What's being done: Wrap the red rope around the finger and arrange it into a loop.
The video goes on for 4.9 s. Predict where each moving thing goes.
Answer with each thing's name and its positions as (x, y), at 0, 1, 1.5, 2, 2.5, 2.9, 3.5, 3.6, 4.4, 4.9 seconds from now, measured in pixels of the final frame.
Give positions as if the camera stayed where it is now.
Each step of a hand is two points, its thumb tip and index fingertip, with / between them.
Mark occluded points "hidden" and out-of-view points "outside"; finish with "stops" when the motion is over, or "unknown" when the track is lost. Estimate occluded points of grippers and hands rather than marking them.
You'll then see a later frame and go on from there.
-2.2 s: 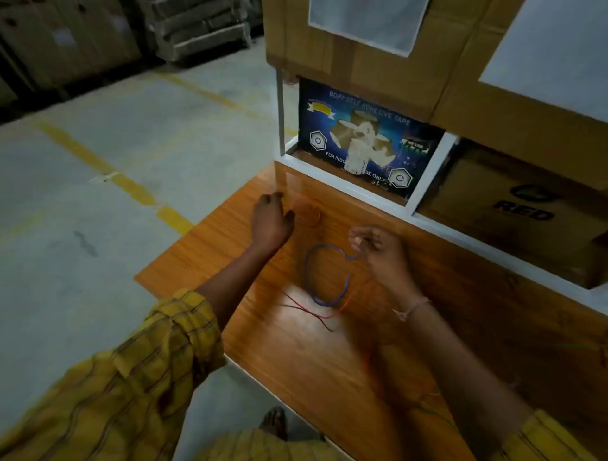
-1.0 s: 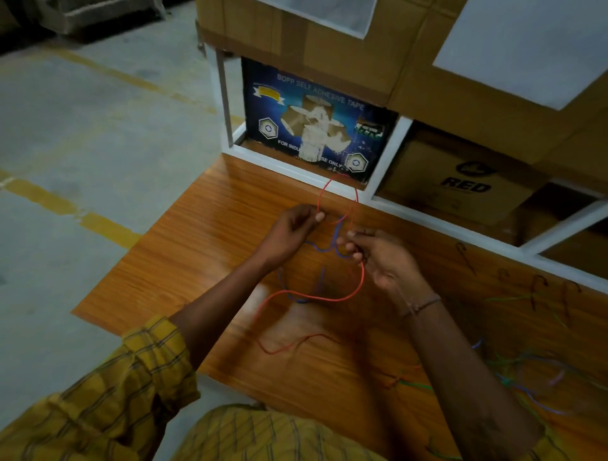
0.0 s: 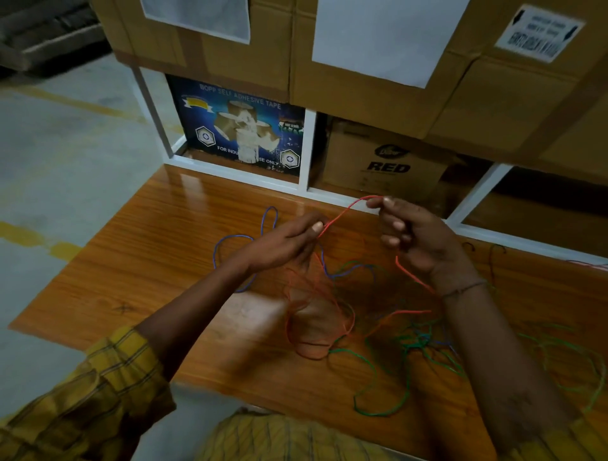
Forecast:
red rope: (333, 276) (330, 266) (320, 240) (316, 223) (320, 219) (313, 184) (319, 211) (310, 221) (317, 185) (321, 216)
left hand: (321, 227)/(329, 233) (327, 215)/(334, 204) (324, 185)/(346, 187) (323, 194)/(319, 187) (329, 200)/(352, 206) (309, 152)/(323, 147) (316, 205)/(323, 211) (315, 206)/(329, 217) (323, 192)/(322, 185) (327, 198)/(350, 209)
right hand: (383, 202)/(368, 208) (373, 209)/(367, 219) (346, 212)/(341, 223) (339, 246)/(337, 254) (356, 188)/(351, 197) (314, 240)/(302, 260) (391, 183)/(383, 192) (383, 184)/(376, 191) (325, 267)/(327, 266) (365, 176)/(365, 187)

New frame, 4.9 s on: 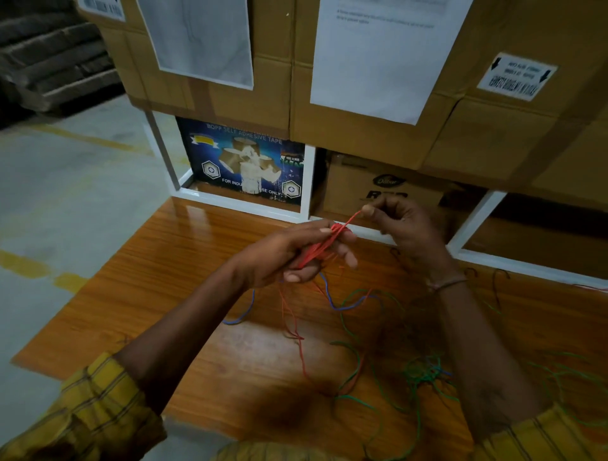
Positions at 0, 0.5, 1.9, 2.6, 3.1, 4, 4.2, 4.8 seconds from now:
red rope: (321, 246) (306, 200) (292, 207) (289, 217) (284, 231) (275, 211) (277, 213) (303, 275)
left hand: (327, 229)/(350, 239) (306, 184)/(314, 173) (289, 184)/(304, 189) (233, 179)/(314, 199) (277, 204)/(295, 214) (226, 175)/(296, 192) (227, 175)/(281, 192) (288, 235)/(331, 272)
right hand: (362, 207)/(363, 217) (306, 293)/(294, 285) (309, 290)/(312, 292) (314, 242)/(307, 258) (307, 268)/(308, 284) (301, 301)/(287, 308) (306, 302)/(294, 318) (347, 244)/(346, 251)

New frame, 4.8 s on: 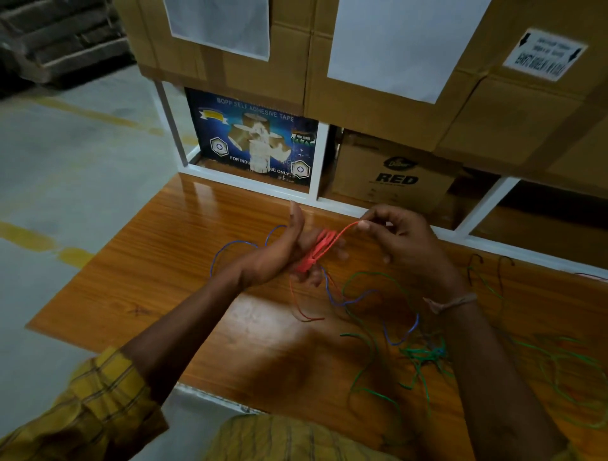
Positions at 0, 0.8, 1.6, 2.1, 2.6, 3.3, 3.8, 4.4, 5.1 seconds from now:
red rope: (317, 250) (307, 204) (330, 228) (317, 218) (322, 221) (302, 218) (311, 221) (305, 211) (327, 230)
left hand: (306, 208)/(343, 249) (277, 164)/(316, 182) (293, 180)/(358, 214) (316, 197)/(334, 210) (270, 178)/(357, 208) (311, 213)/(320, 215) (251, 181)/(338, 201) (298, 185)/(320, 226) (332, 197)/(327, 210)
right hand: (362, 221)/(360, 228) (339, 277)/(329, 268) (348, 239)/(343, 250) (356, 246)/(359, 256) (352, 214)/(349, 215) (341, 241)/(345, 248) (344, 208)/(342, 209) (326, 231)/(328, 235) (352, 223)/(354, 222)

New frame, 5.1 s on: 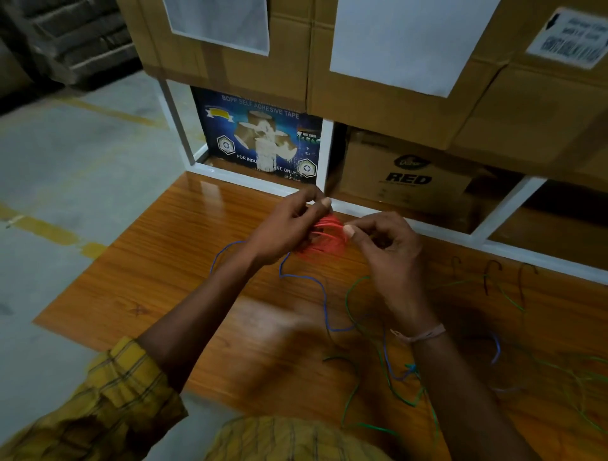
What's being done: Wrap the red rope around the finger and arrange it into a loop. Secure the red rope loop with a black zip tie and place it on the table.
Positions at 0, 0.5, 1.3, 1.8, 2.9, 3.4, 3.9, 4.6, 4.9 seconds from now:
red rope: (323, 236) (367, 268) (402, 287) (388, 276) (383, 277) (379, 273) (386, 278) (396, 288) (398, 284)
black zip tie: (414, 243) (414, 243) (414, 243) (415, 244) (403, 244) (398, 243) (406, 261) (403, 269) (404, 268)
left hand: (329, 200)/(325, 214) (367, 243)/(367, 247) (396, 261)/(397, 269) (382, 253)/(381, 260) (374, 254)/(373, 260) (370, 252)/(369, 257) (376, 255)/(376, 261) (391, 257)/(389, 264) (396, 255)/(392, 261)
right hand: (350, 229)/(352, 227) (397, 261)/(398, 264) (432, 265)/(428, 270) (419, 255)/(418, 259) (412, 251)/(417, 254) (415, 248)/(415, 250) (427, 259)/(423, 260) (419, 272)/(420, 280) (418, 272)/(416, 279)

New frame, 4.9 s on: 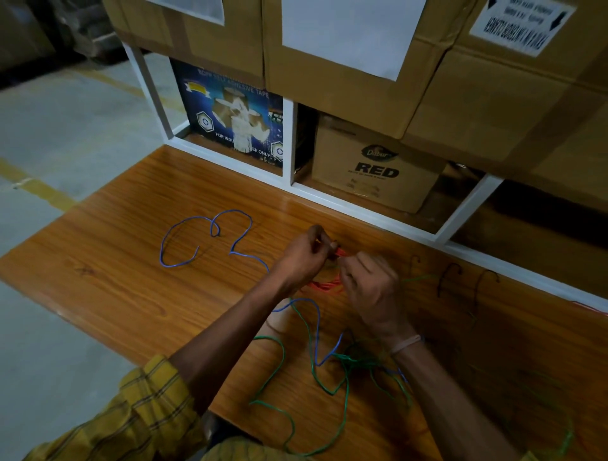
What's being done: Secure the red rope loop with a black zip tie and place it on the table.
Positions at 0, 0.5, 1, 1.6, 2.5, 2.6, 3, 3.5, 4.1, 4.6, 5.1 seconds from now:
red rope: (328, 269) (332, 265) (339, 262) (336, 261) (340, 260) (340, 260) (339, 258) (338, 256) (342, 257) (344, 261) (342, 265)
black zip tie: (335, 254) (346, 245) (358, 236) (349, 225) (347, 234) (348, 234) (351, 238) (350, 240) (353, 242) (360, 255) (357, 249)
left hand: (333, 241)/(329, 246) (331, 241)/(334, 243) (340, 237)/(342, 238) (335, 230)/(334, 234) (339, 233)/(338, 234) (339, 233)/(339, 234) (343, 238)/(344, 238) (343, 238)/(343, 238) (348, 241)/(345, 240) (350, 249)/(350, 248) (345, 250)/(348, 248)
right hand: (346, 259)/(345, 266) (358, 244)/(376, 231) (367, 230)/(369, 223) (358, 229)/(359, 225) (355, 234)/(356, 231) (355, 234)/(356, 231) (361, 237)/(360, 235) (359, 248)/(356, 239) (362, 249)/(366, 239) (365, 259)/(374, 243) (366, 250)/(370, 244)

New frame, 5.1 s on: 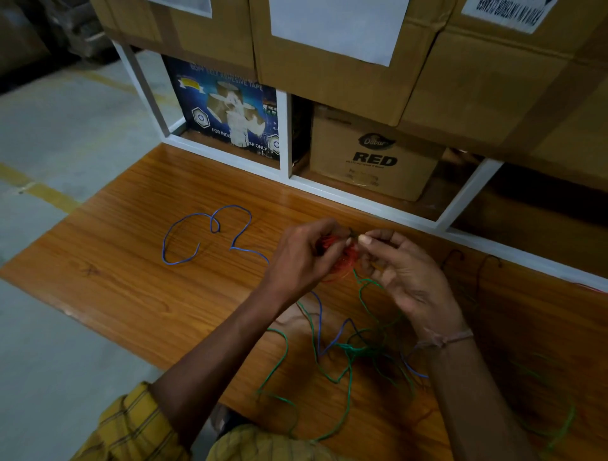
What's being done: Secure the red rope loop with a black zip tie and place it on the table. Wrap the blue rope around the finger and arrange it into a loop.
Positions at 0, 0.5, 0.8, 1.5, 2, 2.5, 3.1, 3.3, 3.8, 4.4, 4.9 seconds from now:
red rope: (339, 257) (331, 261) (330, 270) (321, 280) (328, 280) (341, 251) (363, 227) stops
black zip tie: (353, 240) (347, 256) (346, 253) (351, 239) (353, 237) (343, 225) (370, 202) (370, 200) (367, 207) stops
blue rope: (234, 247) (234, 247) (234, 247) (234, 247) (234, 247) (234, 247) (234, 247) (234, 247) (234, 247) (213, 226) (188, 194)
left hand: (342, 241)/(345, 239) (341, 249)/(340, 252) (338, 237)/(339, 245) (333, 254)/(330, 258) (340, 253)/(334, 259) (337, 228)/(338, 231) (335, 231)/(330, 222) (336, 242)/(330, 242) (260, 260)/(258, 265) (164, 252)/(159, 252) (165, 218)/(169, 217)
right hand: (363, 241)/(367, 234) (351, 238)/(351, 234) (353, 235)/(351, 236) (363, 228)/(362, 227) (350, 236)/(354, 235) (364, 227)/(356, 231) (369, 226)/(372, 221) (368, 235)/(372, 227) (307, 250)/(305, 243) (208, 249)/(196, 241) (205, 219)/(204, 194)

